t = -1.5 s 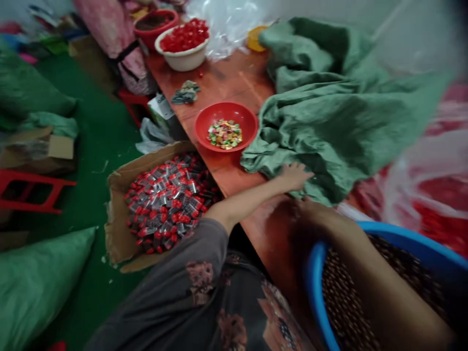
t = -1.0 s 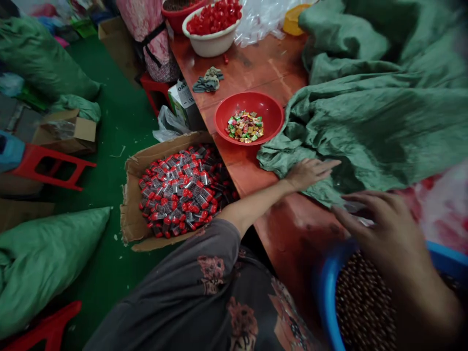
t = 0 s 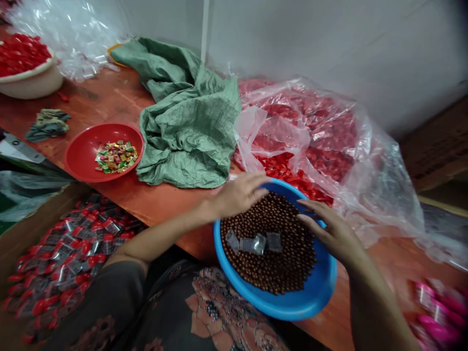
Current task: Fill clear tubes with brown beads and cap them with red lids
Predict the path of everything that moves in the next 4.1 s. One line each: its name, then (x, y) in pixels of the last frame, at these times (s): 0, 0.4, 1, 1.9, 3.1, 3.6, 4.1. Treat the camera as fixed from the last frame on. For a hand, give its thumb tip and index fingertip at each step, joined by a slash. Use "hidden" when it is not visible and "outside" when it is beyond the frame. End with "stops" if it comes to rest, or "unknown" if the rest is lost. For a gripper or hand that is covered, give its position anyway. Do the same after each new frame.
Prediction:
blue basin of brown beads: (275, 250) (272, 246) (269, 245) (268, 243) hidden (277, 247) (273, 243)
clear plastic tube: hidden hidden hidden (268, 206) (253, 216) stops
clear plastic tube: hidden hidden hidden (311, 207) (288, 216) stops
clear plastic tube: hidden hidden hidden hidden (218, 194) (206, 181) (265, 211)
left hand: (261, 193)/(269, 185) (245, 187)/(252, 183) (225, 169)/(231, 166) (271, 221)/(286, 190) (218, 200)/(222, 194) (209, 186)/(208, 179) (251, 173)/(246, 173)
right hand: (298, 217)/(295, 203) (276, 218)/(272, 206) (260, 197)/(256, 186) (314, 201)/(310, 199) unknown

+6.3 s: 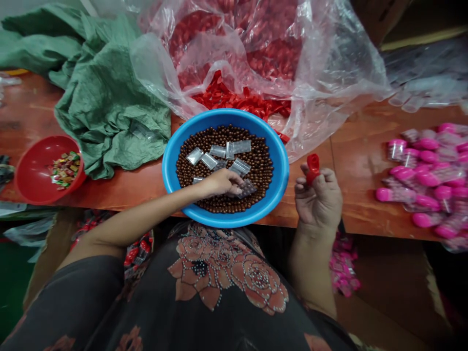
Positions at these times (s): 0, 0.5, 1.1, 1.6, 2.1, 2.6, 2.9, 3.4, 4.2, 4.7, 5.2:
clear plastic tube: (246, 187) (230, 184) (221, 187) (220, 184) (218, 192) (207, 200) (209, 204) (172, 194) (135, 184) stops
clear plastic tube: (198, 180) (198, 180) (198, 180) (198, 180) (198, 180) (198, 180) (198, 180) (198, 180) (204, 186) (202, 188) (209, 186)
red plastic lid: (313, 167) (245, 170) (228, 177) (224, 173) (220, 176) (213, 187) (213, 191) (179, 184) (142, 177) stops
red plastic lid: hidden hidden hidden hidden hidden hidden hidden hidden (313, 132) (304, 167) (291, 190)
left hand: (241, 193)/(245, 189) (228, 195)/(230, 187) (220, 194)/(225, 186) (219, 193)/(222, 185) (212, 185)/(220, 185) (211, 174)/(219, 192) (208, 176)/(220, 192) (129, 170)/(139, 174) (202, 185)/(214, 186) (202, 186)/(214, 184) (207, 190)/(209, 187)
right hand: (314, 177)/(319, 172) (248, 177)/(248, 160) (232, 191)/(227, 169) (216, 200)/(223, 165) (214, 199)/(215, 173) (210, 206)/(215, 173) (206, 210)/(202, 183) (299, 135)/(302, 123) (318, 131)/(321, 131) (308, 170)/(312, 158) (295, 198)/(292, 179)

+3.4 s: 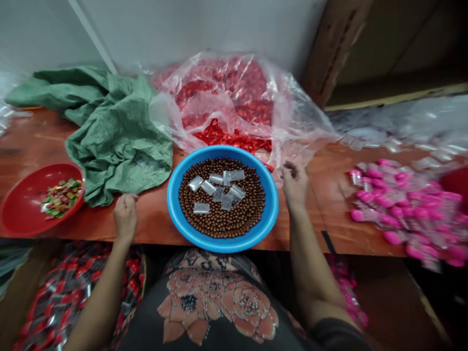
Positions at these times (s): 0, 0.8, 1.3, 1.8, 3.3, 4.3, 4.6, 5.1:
clear plastic tube: (176, 219) (136, 210) stops
clear plastic tube: (201, 208) (204, 211) (203, 213) (209, 212) (243, 213) (234, 207) (230, 206) (229, 203)
red plastic lid: (183, 209) (143, 203) stops
red plastic lid: hidden (293, 165) (291, 193) (284, 212) (261, 202) (248, 192) (237, 198) (235, 197)
left hand: (136, 196)/(144, 199) (203, 210)/(214, 211) (203, 211)/(214, 209) (208, 215)/(209, 212) (239, 220)/(240, 210) (229, 214)/(235, 201) (228, 213)/(232, 199) (228, 210)/(231, 195)
right hand: (283, 167)/(283, 158) (296, 164)/(298, 165) (294, 195)/(296, 185) (289, 219)/(283, 203) (261, 206)/(261, 191) (247, 197)/(247, 182) (240, 207)/(236, 190) (244, 209)/(237, 194)

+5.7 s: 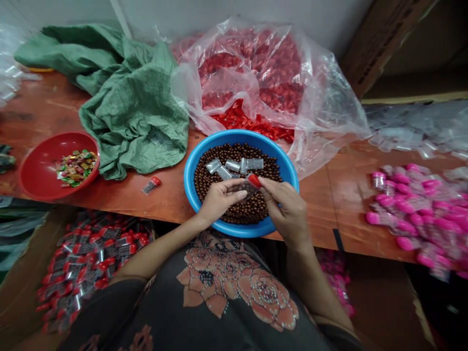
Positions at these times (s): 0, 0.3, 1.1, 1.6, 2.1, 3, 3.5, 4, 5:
clear plastic tube: (246, 188) (248, 187) (235, 199) (243, 192) (240, 199) (185, 190) (162, 186) stops
clear plastic tube: (224, 173) (224, 173) (224, 173) (224, 173) (224, 173) (224, 173) (224, 173) (230, 176) (254, 202)
red plastic lid: (254, 180) (255, 178) (243, 190) (250, 180) (245, 187) (189, 180) (167, 178) stops
red plastic lid: hidden hidden hidden hidden hidden hidden hidden (309, 146) (319, 196)
left hand: (249, 193)/(251, 180) (250, 191)/(251, 180) (240, 175)/(255, 179) (254, 181)/(261, 182) (240, 175)/(251, 185) unknown
right hand: (264, 193)/(257, 178) (250, 197)/(254, 175) (242, 211)/(249, 185) (233, 211)/(255, 168) (236, 208)/(246, 180) (284, 168)/(299, 147) (279, 149)/(278, 148) (300, 140)/(299, 143) (321, 199)/(315, 191)

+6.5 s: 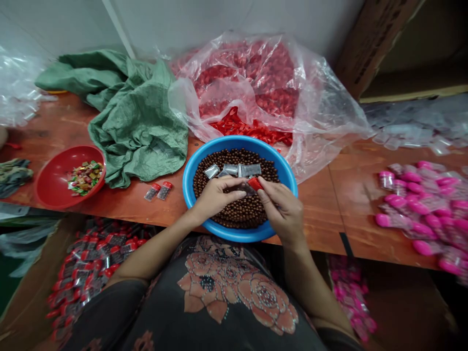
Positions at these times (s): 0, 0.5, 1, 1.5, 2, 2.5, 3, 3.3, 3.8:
clear plastic tube: (246, 188) (246, 190) (247, 191) (243, 196) (242, 198) (242, 198) (236, 206) (236, 207) (238, 203)
red plastic lid: (255, 183) (254, 186) (254, 188) (249, 190) (249, 192) (248, 192) (240, 194) (241, 194) (244, 191)
left hand: (245, 194)/(251, 181) (248, 197)/(255, 185) (248, 197)/(255, 186) (255, 202)/(259, 187) (250, 206)/(253, 187) (247, 206)/(254, 186) (238, 178)/(248, 201) (237, 182)/(257, 186) (247, 194)/(249, 182)
right hand: (259, 194)/(258, 178) (259, 196)/(258, 183) (261, 200)/(261, 188) (255, 199)/(252, 188) (255, 201)/(253, 190) (254, 203)/(248, 191) (233, 214)/(238, 189) (234, 222)/(241, 187) (232, 221)/(244, 181)

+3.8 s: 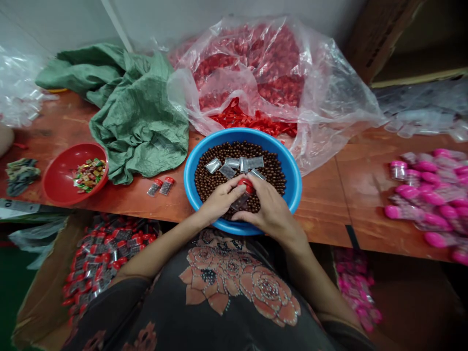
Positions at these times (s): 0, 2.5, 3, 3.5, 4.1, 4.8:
clear plastic tube: (240, 197) (175, 191) stops
clear plastic tube: (227, 172) (246, 201) (258, 199) (268, 196) (248, 182) (239, 182)
red plastic lid: (245, 184) hidden hidden (180, 185) stops
red plastic lid: hidden hidden hidden hidden (281, 162) (250, 173)
left hand: (248, 187)/(251, 175) (247, 203)/(248, 201) (254, 205)/(256, 199) (259, 201)/(264, 190) (247, 191)/(248, 178) (242, 191)/(248, 176)

